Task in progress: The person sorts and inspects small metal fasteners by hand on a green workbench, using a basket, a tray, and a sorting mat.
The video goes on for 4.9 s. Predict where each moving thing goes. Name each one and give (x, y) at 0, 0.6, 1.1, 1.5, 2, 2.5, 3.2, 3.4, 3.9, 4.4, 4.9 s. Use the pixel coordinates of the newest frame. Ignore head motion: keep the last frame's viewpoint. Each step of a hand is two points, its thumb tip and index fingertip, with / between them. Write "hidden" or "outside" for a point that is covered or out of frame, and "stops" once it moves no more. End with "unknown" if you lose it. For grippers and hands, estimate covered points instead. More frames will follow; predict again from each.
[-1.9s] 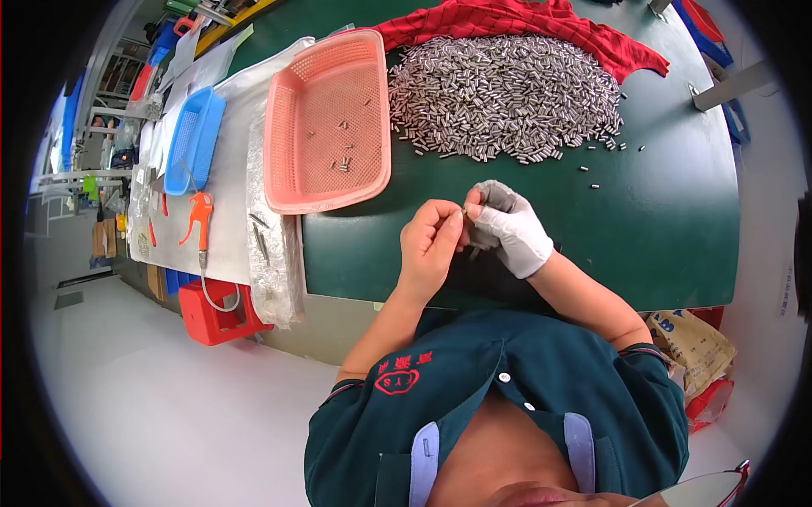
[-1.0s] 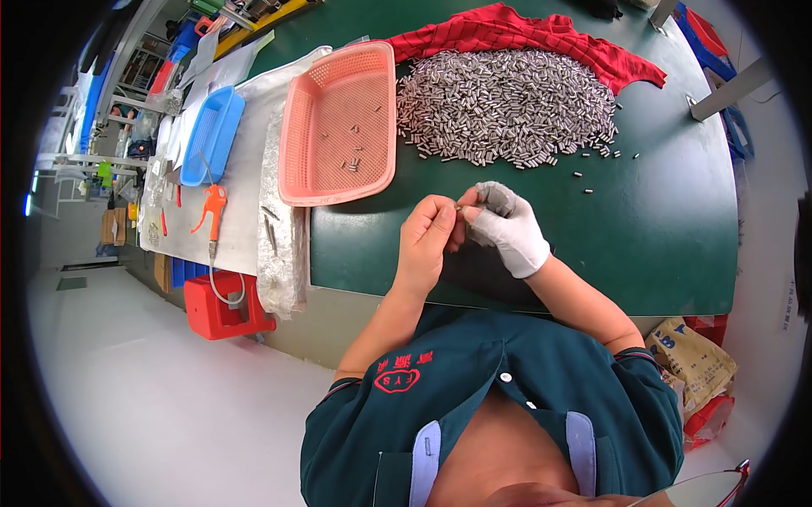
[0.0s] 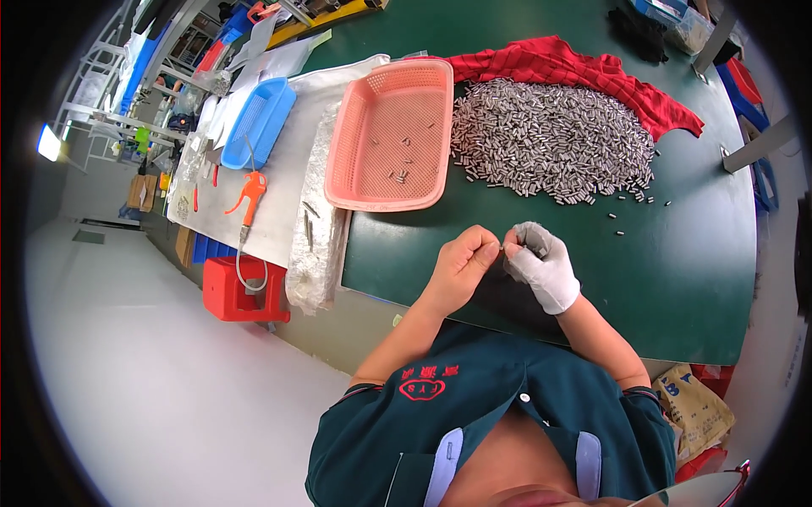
metal tweezers: hidden hidden hidden hidden hidden hidden (557, 284) (564, 298) (538, 328) stops
small silver metal pin: (501, 247) (497, 241) (493, 242) (494, 240) (506, 244) (513, 249) (510, 256) (520, 253) (675, 257) (693, 279) hidden
left hand: (495, 245)/(492, 254) (491, 237)/(493, 248) (486, 237)/(484, 247) (486, 236)/(489, 246) (497, 240)/(503, 244) (506, 246)/(513, 245) (506, 257)/(504, 254) (515, 256)/(517, 253) (671, 252)/(669, 260) (693, 277)/(692, 282) (679, 257)/(678, 252)
right hand: (505, 245)/(507, 249) (503, 240)/(504, 242) (500, 241)/(499, 242) (502, 238)/(501, 241) (514, 248)/(516, 241) (518, 251)/(520, 245) (535, 273)/(536, 275) (541, 287)/(544, 284) (518, 322)/(515, 301) (529, 324)/(525, 301) (521, 317)/(519, 300)

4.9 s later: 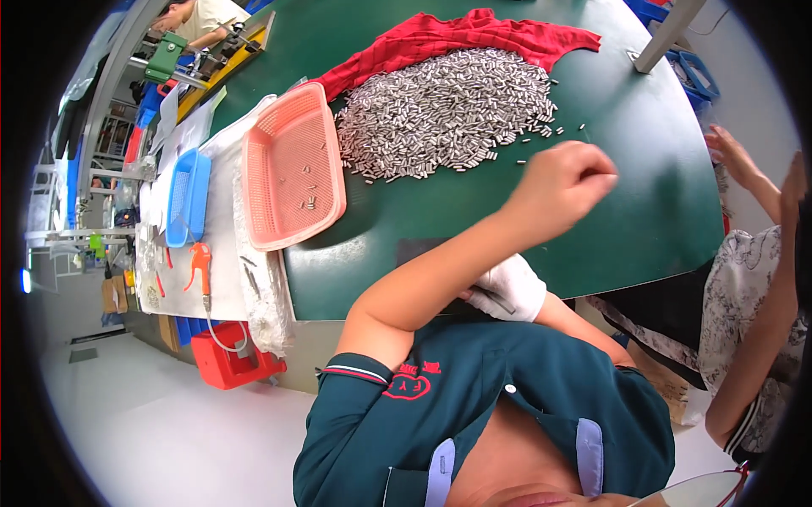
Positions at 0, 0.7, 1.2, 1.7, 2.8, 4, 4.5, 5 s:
metal tweezers: (488, 297) (481, 282) (519, 239) (496, 236) (476, 237) hidden hidden hidden
small silver metal pin: hidden hidden (449, 215) (459, 227) (459, 247) stops
left hand: (608, 181)/(607, 176) (423, 182)/(418, 176) (442, 211)/(445, 209) (452, 227)/(453, 225) (453, 255)/(453, 247) stops
right hand: (465, 295)/(457, 280) (468, 294)/(467, 278) (482, 229)/(479, 240) (464, 230)/(460, 229) (476, 225)/(475, 230) (505, 184)/(491, 224) (532, 178)/(493, 224) (506, 183)/(489, 228)

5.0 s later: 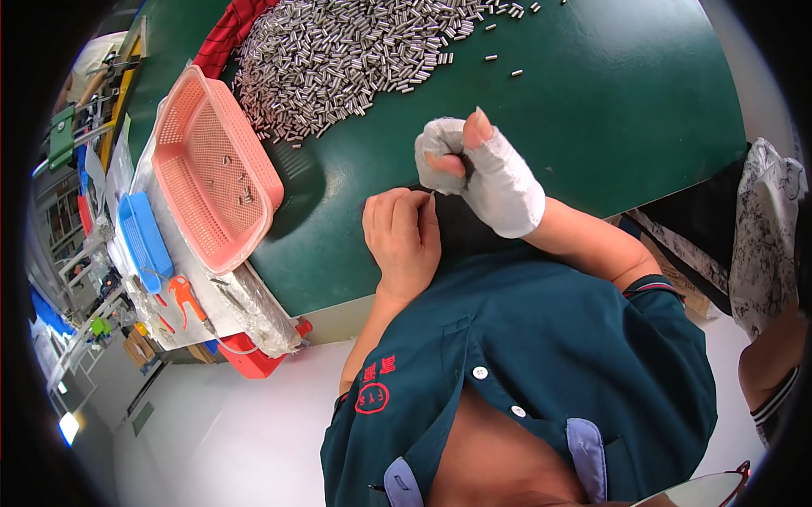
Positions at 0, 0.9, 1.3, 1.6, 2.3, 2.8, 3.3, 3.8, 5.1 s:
metal tweezers: hidden (466, 200) (464, 208) (462, 213) (459, 225) (461, 175) (433, 183) (430, 184) hidden
small silver metal pin: (424, 192) (408, 193) (387, 198) (387, 195) (392, 198) (419, 180) (419, 182) hidden (418, 183)
right hand: (465, 110)/(458, 173) (434, 120)/(446, 143) (400, 192)/(399, 189) (397, 196)/(396, 192) (426, 161)/(423, 167) (530, 78)/(512, 147) (480, 85)/(477, 154) (473, 88)/(471, 154) (443, 105)/(453, 162)

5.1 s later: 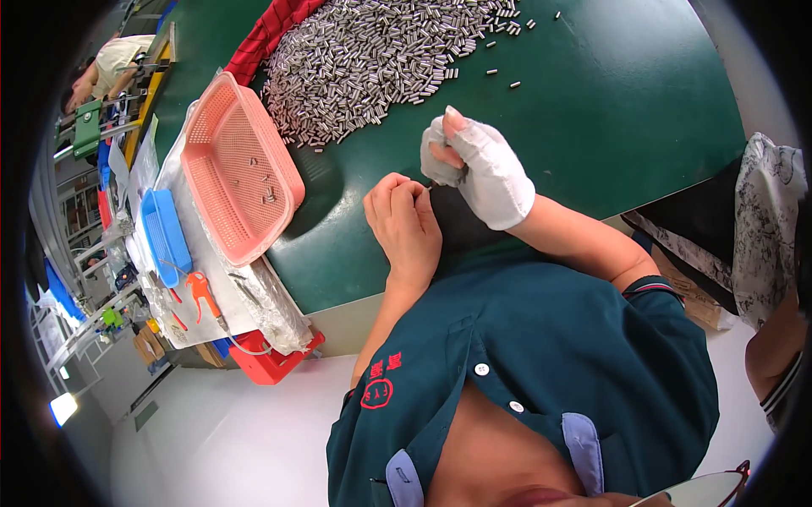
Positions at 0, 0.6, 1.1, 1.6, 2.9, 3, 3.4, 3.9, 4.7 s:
metal tweezers: hidden (445, 174) hidden hidden hidden hidden (440, 241) (436, 239) (432, 243)
small silver metal pin: (429, 188) (428, 189) (399, 195) (401, 197) (399, 190) (399, 188) (407, 178) stops
left hand: (422, 190)/(418, 189) (420, 191)/(416, 189) (393, 195)/(388, 195) (394, 197)/(389, 197) (393, 193)/(391, 192) (395, 190)/(393, 192) (397, 183)/(393, 173) (402, 186)/(400, 179) (394, 183)/(392, 183)
right hand: (447, 109)/(457, 161) (479, 86)/(480, 139) (407, 193)/(408, 193) (408, 195)/(410, 196) (406, 188)/(408, 188) (405, 188)/(408, 187) (421, 162)/(420, 176) (417, 166)/(418, 175) (412, 170)/(411, 177)

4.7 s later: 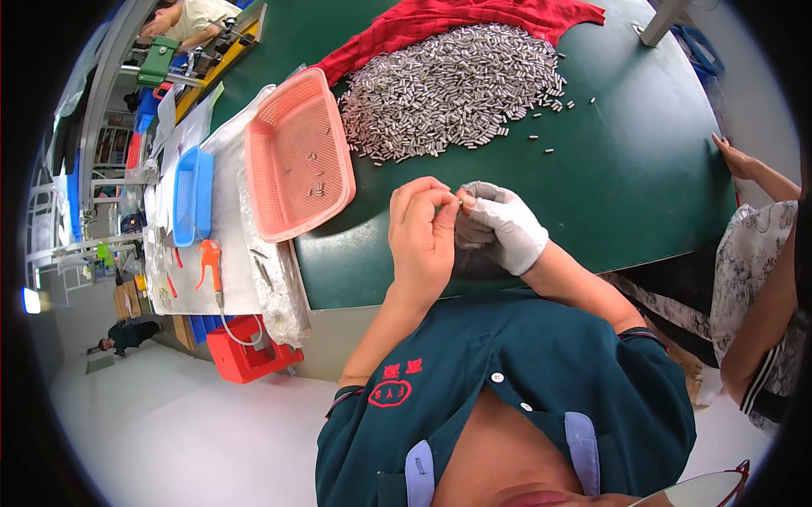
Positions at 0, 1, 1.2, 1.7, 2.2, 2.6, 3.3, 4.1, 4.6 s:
metal tweezers: (464, 260) (488, 229) (490, 228) (488, 231) (487, 232) (488, 231) hidden hidden (478, 243)
small silver metal pin: hidden hidden hidden hidden (447, 166) (449, 166) (461, 200) (460, 204) (468, 194)
left hand: (448, 202)/(447, 201) (428, 169)/(424, 162) (436, 155)/(428, 149) (438, 161)/(431, 157) (443, 167)/(435, 162) (443, 172)/(435, 166) (452, 205)/(451, 196) (449, 210)/(449, 202) (455, 204)/(453, 198)
right hand: (464, 196)/(460, 203) (503, 171)/(491, 188) (500, 172)/(491, 188) (491, 176)/(485, 191) (492, 176)/(485, 190) (490, 178)/(484, 190) (464, 199)/(466, 202) (463, 203)/(464, 204) (475, 188)/(474, 195)

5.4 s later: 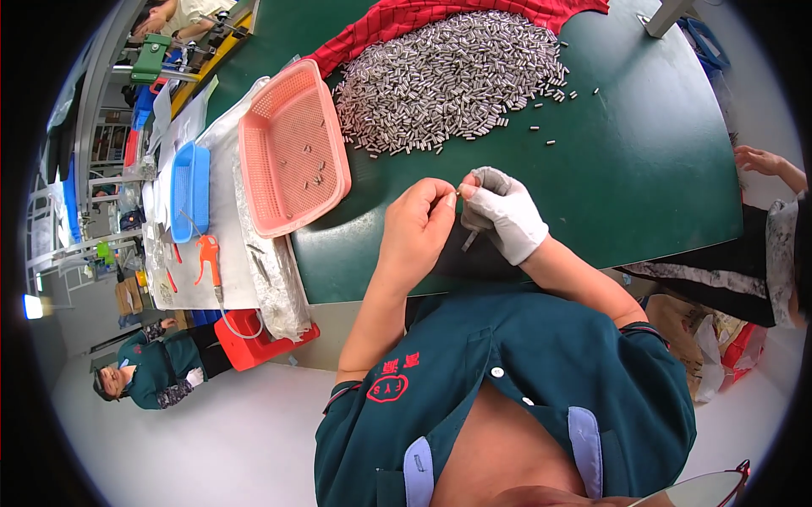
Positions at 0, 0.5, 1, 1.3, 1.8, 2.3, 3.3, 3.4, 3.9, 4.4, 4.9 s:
metal tweezers: (471, 238) (461, 250) (457, 254) (498, 197) (453, 208) (453, 204) hidden hidden hidden hidden hidden
small silver metal pin: (458, 193) (465, 187) (453, 200) (447, 224) stops
left hand: (449, 197)/(451, 198) (462, 194)/(456, 185) (452, 205)/(445, 202) (443, 227)/(440, 223) stops
right hand: (464, 187)/(466, 191) (466, 178)/(466, 190) (468, 177)/(463, 196) (545, 130)/(519, 181) (495, 145)/(487, 195) (483, 146)/(481, 193) (478, 146)/(476, 195) (469, 152)/(468, 191) (468, 154)/(464, 193) (470, 149)/(470, 198) (468, 149)/(466, 199)

